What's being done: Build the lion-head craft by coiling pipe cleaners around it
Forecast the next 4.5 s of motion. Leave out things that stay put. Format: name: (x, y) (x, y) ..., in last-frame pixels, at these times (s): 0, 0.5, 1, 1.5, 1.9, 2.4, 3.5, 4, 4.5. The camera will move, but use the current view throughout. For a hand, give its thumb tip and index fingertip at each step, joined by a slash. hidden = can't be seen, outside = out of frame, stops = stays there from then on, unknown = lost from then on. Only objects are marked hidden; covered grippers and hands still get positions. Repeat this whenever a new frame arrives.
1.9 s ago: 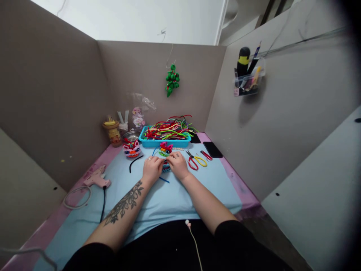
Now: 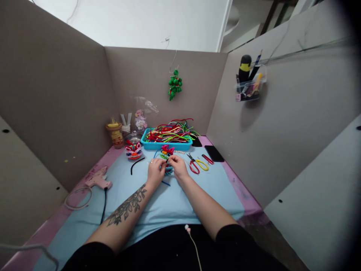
black pipe cleaner: (168, 161) (167, 162) (167, 164) (168, 162) (168, 162) (170, 159) (159, 165) (159, 166) (162, 160)
left hand: (165, 163)/(166, 164) (163, 165)/(166, 165) (163, 166)/(166, 166) (164, 164)/(165, 165) (167, 164)/(167, 165) (163, 162)/(163, 161) (155, 166)/(157, 166) (156, 167)/(158, 167) (158, 162)/(159, 163)
right hand: (169, 159)/(169, 158) (169, 163)/(166, 162) (169, 163)/(168, 166) (170, 162)/(168, 163) (168, 162)/(168, 163) (172, 159)/(172, 160) unknown

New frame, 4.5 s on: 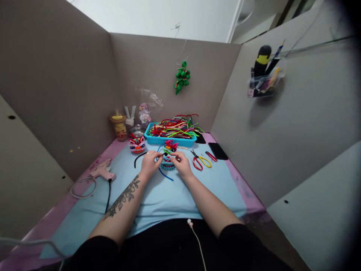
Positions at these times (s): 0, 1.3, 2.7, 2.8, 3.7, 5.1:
left hand: (161, 157)/(163, 157) (168, 161)/(168, 160) (167, 162)/(167, 161) (165, 160)/(165, 161) (161, 161)/(161, 161) (168, 161)/(169, 161)
right hand: (171, 158)/(171, 156) (170, 160)/(171, 163) (170, 161)/(171, 163) (170, 160)/(170, 163) (176, 157)/(176, 159) (172, 158)/(172, 161)

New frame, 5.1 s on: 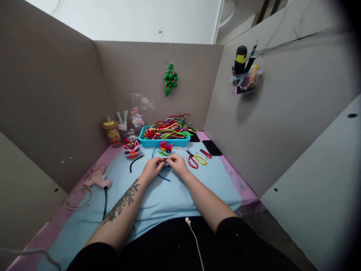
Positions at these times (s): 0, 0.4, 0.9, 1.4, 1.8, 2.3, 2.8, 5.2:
black pipe cleaner: (165, 160) (164, 159) (161, 157) (159, 154) (162, 156) (165, 159) (164, 159) (170, 157)
red and yellow scissors: (194, 158) (193, 158) (196, 150) (184, 158) (171, 166) (173, 166) (174, 167) (191, 160)
left hand: (163, 163)/(164, 163) (161, 163)/(161, 164) (160, 161)/(160, 162) (158, 157)/(158, 159) (161, 159)/(161, 160) (162, 162)/(162, 164) (162, 163)/(161, 165) (169, 159)/(170, 158)
right hand: (166, 160)/(167, 162) (193, 159)/(196, 157) (196, 154)/(201, 151) unknown

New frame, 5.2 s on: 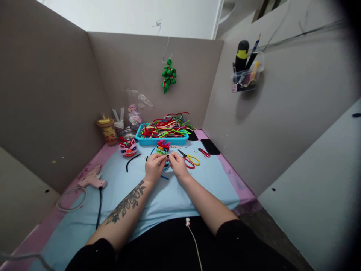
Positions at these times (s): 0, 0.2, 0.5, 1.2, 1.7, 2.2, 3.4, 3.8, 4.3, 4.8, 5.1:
blue pipe cleaner: (162, 177) (162, 177) (162, 177) (162, 177) (162, 177) (162, 177) (162, 177) (162, 177) (152, 161) (144, 148) (161, 153)
left hand: (166, 158)/(168, 157) (168, 160)/(171, 156) (169, 160)/(171, 155) (169, 159)/(165, 163) (167, 158)/(168, 160) (166, 161)/(164, 153) (166, 160)/(163, 156) (166, 161)/(165, 157) (164, 177)/(165, 179) (140, 148)/(141, 145) (160, 156)/(163, 154)

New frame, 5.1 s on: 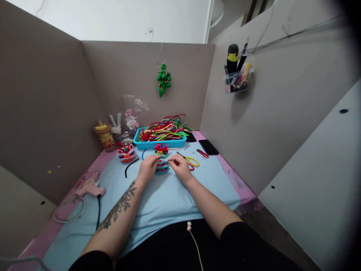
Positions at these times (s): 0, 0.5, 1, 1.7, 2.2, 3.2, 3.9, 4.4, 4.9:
blue pipe cleaner: (158, 157) (145, 163) (144, 164) (142, 166) stops
left hand: (159, 160)/(162, 157) (163, 165)/(166, 164) (164, 166)/(165, 165) (164, 165)/(166, 164) (164, 166)/(166, 165) (163, 164)/(164, 164) stops

